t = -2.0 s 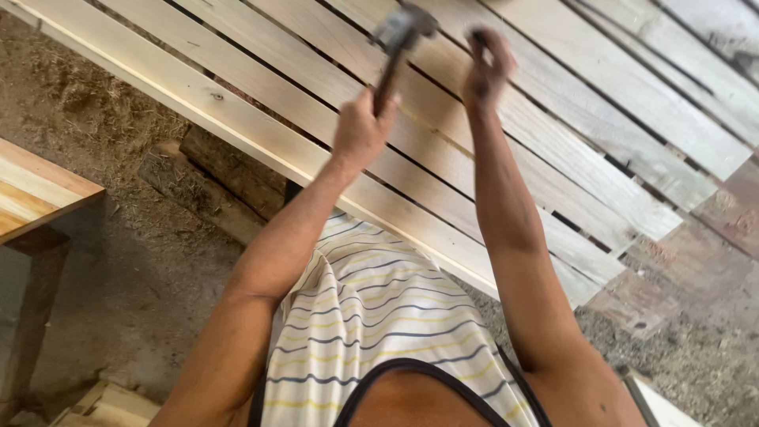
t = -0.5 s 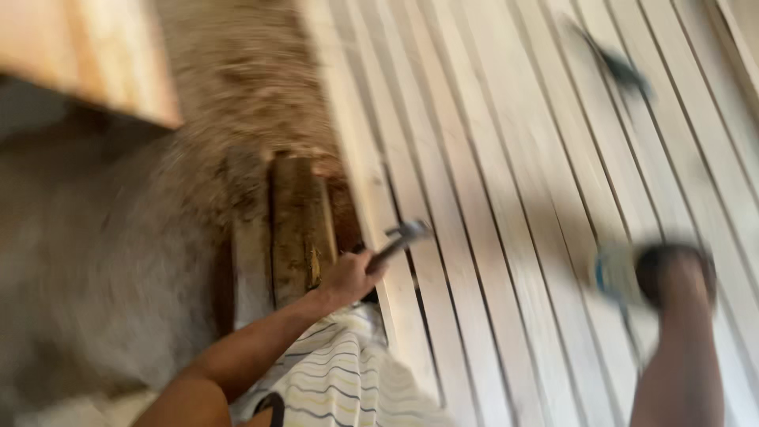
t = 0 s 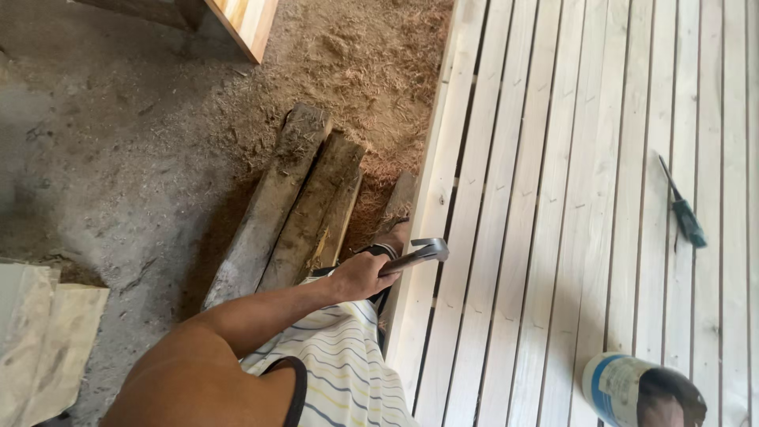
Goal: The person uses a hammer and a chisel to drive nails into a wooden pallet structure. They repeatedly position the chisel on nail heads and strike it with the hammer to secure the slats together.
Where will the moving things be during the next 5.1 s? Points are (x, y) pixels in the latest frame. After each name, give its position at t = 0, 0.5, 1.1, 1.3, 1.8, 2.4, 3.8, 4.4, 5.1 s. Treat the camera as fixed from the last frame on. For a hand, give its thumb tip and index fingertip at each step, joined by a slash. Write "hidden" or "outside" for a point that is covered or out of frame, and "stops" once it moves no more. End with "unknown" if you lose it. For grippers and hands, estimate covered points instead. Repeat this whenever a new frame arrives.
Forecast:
claw hammer with wooden handle: (413, 256) (423, 267) (480, 374) (492, 375) (513, 389) (509, 378) outside outside (513, 415)
handful of small nails: hidden hidden (430, 397) (434, 402) (471, 409) (466, 388) outside outside (500, 424)
left hand: (397, 278)/(382, 275) (404, 287)/(397, 282) (459, 395)/(449, 390) (470, 406)/(463, 401) (491, 421)/(483, 413) (492, 416)/(479, 410) outside outside (484, 426)/(483, 408)

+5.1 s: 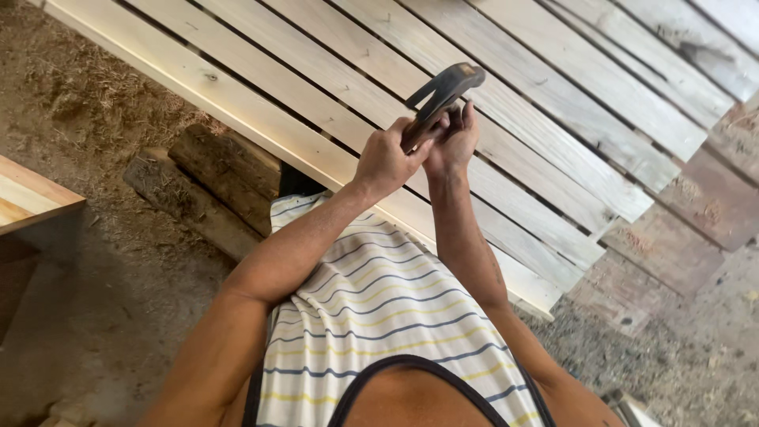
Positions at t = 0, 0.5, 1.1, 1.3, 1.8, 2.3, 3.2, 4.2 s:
claw hammer with wooden handle: (434, 107) (368, 121) (297, 160) (275, 176) (244, 221) (247, 262) (287, 253) (344, 324)
handful of small nails: (455, 116) (392, 132) (344, 140) (326, 149) (301, 179) (291, 215) hidden hidden
left hand: (430, 144)/(417, 136) (375, 168)/(379, 160) (312, 183)/(307, 185) (305, 201)/(297, 198) (277, 232)/(263, 228) (276, 264)/(262, 266) (301, 262)/(295, 258) (367, 327)/(368, 332)
right hand: (474, 103)/(455, 108) (405, 109)/(384, 118) (331, 121)/(315, 132) (324, 132)/(309, 147) (287, 163)/(283, 179) (281, 197)/(282, 213) (461, 144)/(458, 149) (453, 159)/(451, 164)

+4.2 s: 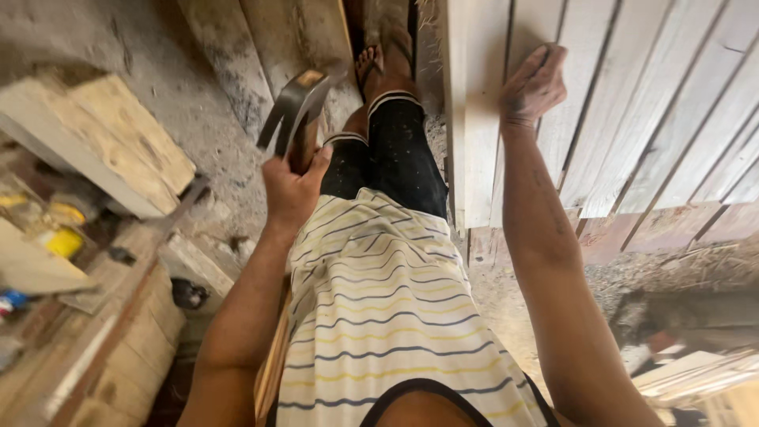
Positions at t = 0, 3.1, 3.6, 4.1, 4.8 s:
claw hammer with wooden handle: (299, 122) hidden hidden (518, 230) (496, 179)
weathered wooden beam: (387, 21) (404, 66) (440, 60) (405, 82) (405, 82)
left hand: (326, 149)/(319, 153) (376, 117)/(374, 113) (417, 106)/(415, 105) (397, 173)/(396, 164) (447, 223)/(465, 198)

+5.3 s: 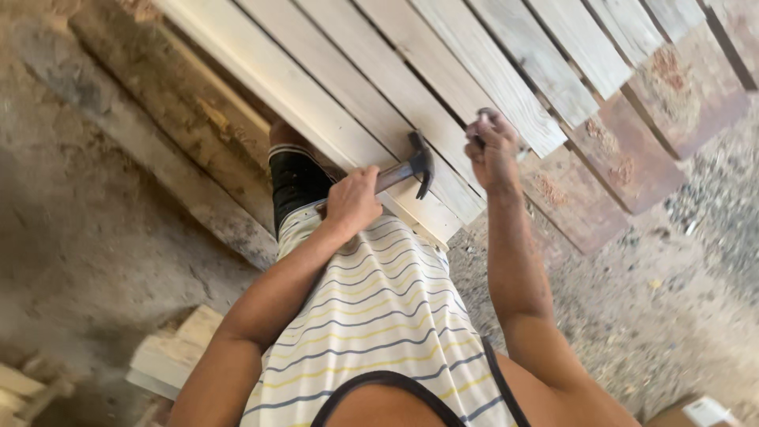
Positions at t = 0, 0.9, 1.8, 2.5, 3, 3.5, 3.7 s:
claw hammer with wooden handle: (401, 173) (371, 94) (423, 28) (378, 73) (345, 77) (375, 65) (384, 57)
handful of small nails: (484, 119) (408, 133) hidden (395, 81) (386, 112) (429, 38) (427, 36)
left hand: (374, 195)/(372, 176) (395, 118)/(392, 124) (432, 27)/(417, 29) (391, 92)/(388, 88) (374, 98)/(370, 109) (389, 81)/(376, 95) (397, 78)/(383, 88)
right hand: (481, 115)/(480, 113) (399, 132)/(396, 136) (451, 8)/(451, 8) (413, 68)/(382, 73) (381, 114)/(376, 116) (422, 32)/(421, 28) (422, 32)/(422, 25)

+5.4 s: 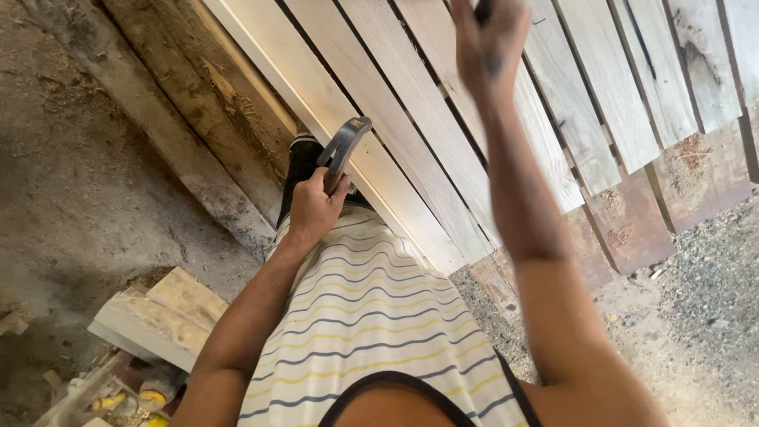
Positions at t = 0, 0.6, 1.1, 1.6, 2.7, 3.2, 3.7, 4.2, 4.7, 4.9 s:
claw hammer with wooden handle: (342, 154) (351, 175) (378, 145) (414, 132) (347, 125) (339, 132) (323, 166) (343, 169) (366, 164) (380, 160)
handful of small nails: hidden (440, 157) (439, 102) hidden hidden hidden (421, 135) (404, 129) (405, 124) (414, 130)
left hand: (351, 178)/(338, 184) (362, 197)/(348, 201) (385, 171)/(370, 178) (417, 157)/(401, 154) (348, 152)/(334, 156) (346, 157)/(334, 162) (335, 192)/(324, 196) (353, 197)/(342, 200) (371, 192)/(357, 192) (383, 183)/(367, 186)

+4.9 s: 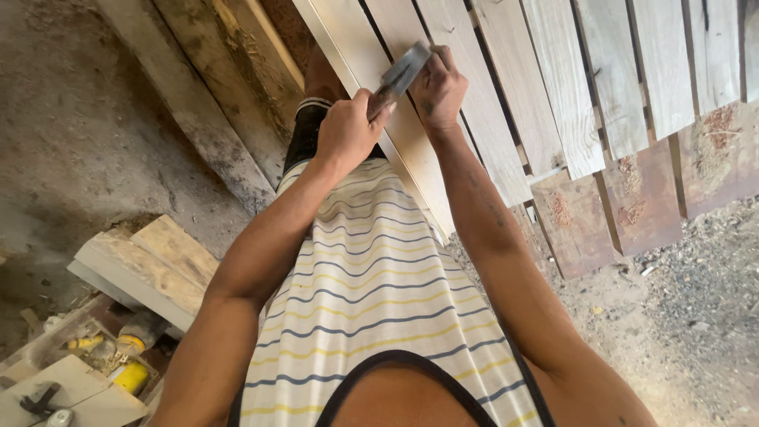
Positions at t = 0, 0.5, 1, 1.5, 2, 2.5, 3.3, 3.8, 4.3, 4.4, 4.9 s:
claw hammer with wooden handle: (395, 81) (388, 78) (499, 115) (603, 117) (646, 141) (538, 128) (421, 114) (423, 112) (421, 103) (434, 103) (525, 145)
handful of small nails: (433, 63) (455, 83) (596, 170) (611, 141) (612, 142) (614, 143) hidden hidden hidden (627, 163) (494, 197)
left hand: (396, 108)/(377, 112) (392, 110)/(375, 114) (489, 143)/(466, 139) (586, 141)/(565, 131) (631, 156)/(615, 141) (517, 144)/(499, 133) (411, 127)/(387, 125) (412, 126)/(390, 124) (414, 124)/(390, 123) (435, 131)/(414, 130) (511, 184)/(506, 175)
right hand: (426, 60)/(420, 58) (449, 88)/(446, 79) (597, 167)/(599, 160) (612, 140)/(616, 135) (615, 141)/(616, 137) (616, 140)/(621, 137) unknown

